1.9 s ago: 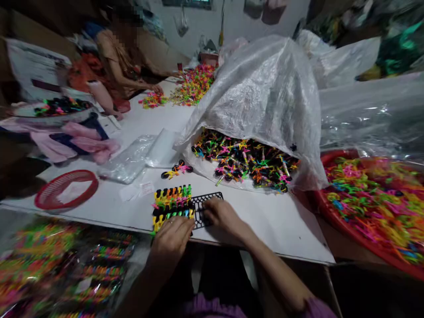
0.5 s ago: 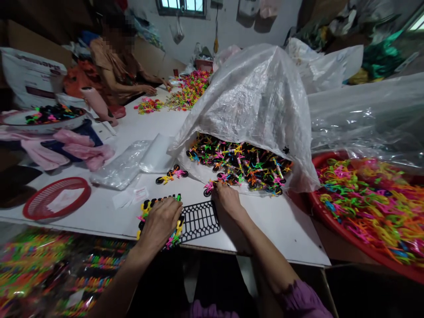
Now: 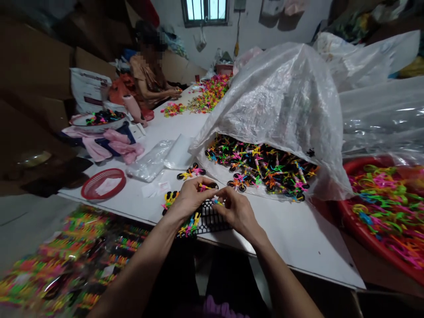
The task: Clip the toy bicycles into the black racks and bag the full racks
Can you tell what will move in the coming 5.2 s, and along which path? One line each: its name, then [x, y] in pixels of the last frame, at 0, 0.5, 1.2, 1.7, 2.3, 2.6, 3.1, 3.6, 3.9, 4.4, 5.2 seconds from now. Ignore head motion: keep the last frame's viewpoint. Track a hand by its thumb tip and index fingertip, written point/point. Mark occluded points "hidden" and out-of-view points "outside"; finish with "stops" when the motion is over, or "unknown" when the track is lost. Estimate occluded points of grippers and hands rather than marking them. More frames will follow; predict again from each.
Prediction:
black plastic rack: [197, 216] [197, 216] [196, 216] [198, 214] [199, 213] [199, 213] [200, 219] [196, 219] [195, 216] [189, 216] [198, 219]
pink and yellow toy bicycle: [207, 187] [205, 204] [204, 198] [205, 199] [201, 201] [200, 199] [199, 199] [199, 199] [198, 194] hidden hidden
orange and yellow toy bicycle: hidden hidden hidden hidden hidden hidden [235, 183] [218, 184] [218, 181] [214, 181] [265, 196]
left hand: [217, 188]/[214, 184] [218, 210]/[226, 186] [204, 205]/[206, 201] [203, 202]/[206, 197] [199, 201]/[207, 199] [205, 202]/[207, 198] [205, 207]/[204, 209] [202, 207]/[204, 210] [200, 201]/[202, 204] [199, 195]/[201, 199] [201, 197]/[202, 200]
right hand: [214, 205]/[216, 197] [207, 237]/[218, 232] [205, 206]/[201, 205] [205, 208]/[202, 205] [206, 206]/[202, 205] [205, 207]/[201, 204] [233, 195]/[232, 195] [220, 193]/[225, 192] [216, 190]/[220, 190] [215, 185]/[221, 188] [259, 189]/[259, 196]

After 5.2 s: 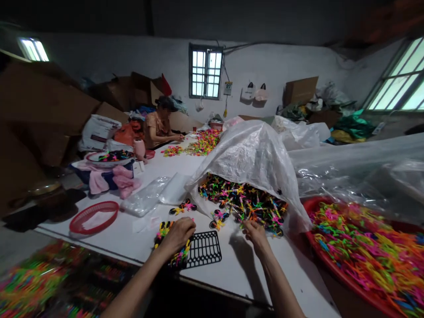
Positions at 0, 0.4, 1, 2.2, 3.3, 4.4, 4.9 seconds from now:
black plastic rack: [189, 250] [194, 240] [193, 235] [187, 236] [192, 238] stops
orange and yellow toy bicycle: [246, 226] [222, 218] [210, 223] [198, 246] [192, 247] [191, 245] hidden
yellow and orange toy bicycle: hidden hidden hidden [212, 215] [215, 209] [210, 209] [199, 206]
left hand: [193, 227]/[194, 232] [199, 219]/[199, 214] [214, 225]/[213, 212] [199, 248]/[199, 237] [193, 228]/[197, 228] [195, 226]/[194, 230] [205, 210]/[202, 203]
right hand: [241, 220]/[242, 227] [220, 230]/[221, 229] [210, 238]/[212, 246] [198, 254]/[195, 256] [215, 215]/[214, 216] [215, 215]/[215, 214] [202, 222]/[203, 221]

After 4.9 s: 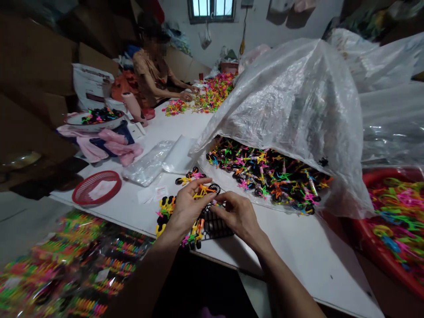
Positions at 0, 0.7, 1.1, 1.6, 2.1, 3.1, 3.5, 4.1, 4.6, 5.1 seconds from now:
black plastic rack: [197, 223] [191, 221] [195, 219] [200, 223] [196, 225] [192, 235] [191, 233] [193, 231] [193, 218] [193, 226]
yellow and orange toy bicycle: [205, 190] [210, 199] [204, 201] [208, 200] [202, 201] [198, 210] [197, 211] hidden hidden hidden
green and pink toy bicycle: hidden hidden hidden hidden hidden [201, 182] [200, 181] [230, 202] [225, 200] [220, 214]
pink toy bicycle: [197, 175] [197, 175] [197, 175] [197, 175] [197, 175] [197, 175] [198, 176] [205, 187] stops
left hand: [215, 192]/[211, 180] [203, 207]/[209, 204] [206, 208]/[207, 206] [205, 210]/[208, 211] [206, 208]/[208, 211] [199, 219]/[201, 222] [199, 220]/[202, 222] [203, 214]/[203, 215] [203, 199]/[202, 195] [234, 215]/[228, 216]
right hand: [212, 206]/[213, 203] [208, 209]/[206, 207] [206, 212]/[203, 209] [235, 167]/[232, 169] [232, 170]/[230, 169] [208, 187]/[208, 186] [196, 185]/[197, 184] [237, 211]/[238, 208] [231, 205]/[232, 208] [221, 234]/[226, 240]

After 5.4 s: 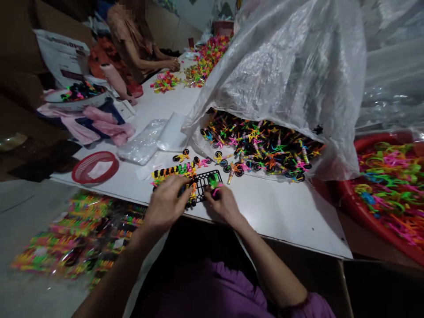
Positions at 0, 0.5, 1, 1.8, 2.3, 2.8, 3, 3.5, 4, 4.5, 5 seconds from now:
green and pink toy bicycle: [214, 184] [206, 189] [199, 192] [198, 195] hidden hidden hidden [195, 196] hidden hidden hidden
yellow and blue toy bicycle: [221, 161] [221, 161] [221, 161] [209, 167] [202, 172] [200, 172] [201, 170] [196, 169] stops
orange and green toy bicycle: [232, 170] [232, 170] [232, 170] [232, 170] [232, 170] [232, 170] [232, 170] [232, 179] [210, 184] [205, 192] [209, 194]
left hand: [193, 186]/[193, 180] [206, 200]/[205, 191] [197, 202]/[202, 197] [186, 177]/[186, 178] [209, 178]/[208, 171] [207, 176]/[206, 173] [206, 178]/[205, 180] [203, 175]/[200, 177] [198, 196]/[204, 194] [205, 199]/[204, 190] [209, 199]/[205, 190]
right hand: [208, 191]/[210, 191] [209, 201]/[203, 196] [203, 197]/[201, 196] unknown

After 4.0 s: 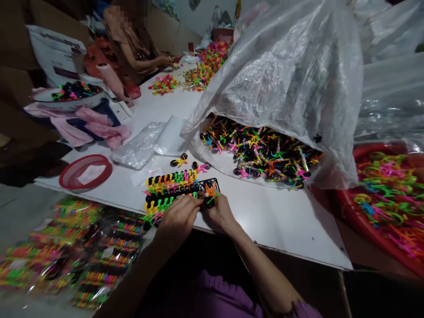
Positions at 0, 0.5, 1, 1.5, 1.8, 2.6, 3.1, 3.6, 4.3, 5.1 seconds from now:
black plastic rack: [184, 196] [184, 196] [186, 195] [184, 194] [186, 197] [187, 201] [188, 205] [188, 202] [186, 202] [185, 206]
orange and green toy bicycle: [209, 193] [204, 201] [208, 204] [201, 198] [202, 206] [201, 206] [199, 210] [199, 207] hidden hidden
blue and pink toy bicycle: hidden hidden hidden hidden hidden [241, 165] [224, 176] [221, 172] [215, 177] [208, 186]
left hand: [198, 206]/[203, 204] [205, 210]/[204, 200] [208, 209]/[204, 200] [201, 207]/[205, 203] [189, 198]/[189, 193] [185, 187]/[185, 182] [200, 192]/[201, 191] [202, 190]/[205, 190] [212, 186]/[207, 185] [207, 192]/[206, 186]
right hand: [204, 203]/[200, 198] [209, 211]/[203, 210] [207, 212]/[202, 207] [202, 207]/[202, 208] [213, 208]/[208, 205] [245, 158]/[238, 155] [225, 184]/[228, 182] [225, 180]/[226, 177] [213, 188]/[212, 187] [208, 194]/[203, 192]

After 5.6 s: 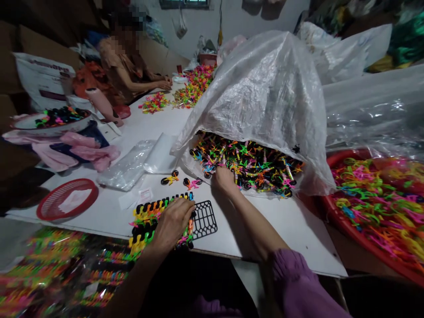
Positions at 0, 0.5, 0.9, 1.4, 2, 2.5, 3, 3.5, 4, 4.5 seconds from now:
black plastic rack: [177, 223] [177, 214] [173, 213] [175, 216] [175, 219] [177, 216] [177, 218] [176, 218] [176, 215] [179, 225]
blue and pink toy bicycle: [191, 199] [191, 190] [186, 192] [189, 193] [192, 195] [189, 192] [189, 192] hidden hidden hidden
blue and orange toy bicycle: [220, 170] [210, 194] [200, 219] [203, 217] [197, 216] [194, 217] [196, 217] [196, 217] [195, 217] [195, 230]
yellow toy bicycle: hidden hidden hidden hidden hidden [232, 178] [215, 184] [194, 191] [196, 193] [197, 201]
left hand: [195, 206]/[197, 206] [191, 206]/[193, 203] [197, 224]/[201, 217] [200, 223]/[200, 216] [195, 226]/[198, 219] [182, 199]/[183, 200] [188, 199]/[191, 197] [188, 198]/[190, 192] [197, 197]/[199, 198] [197, 208]/[201, 209]

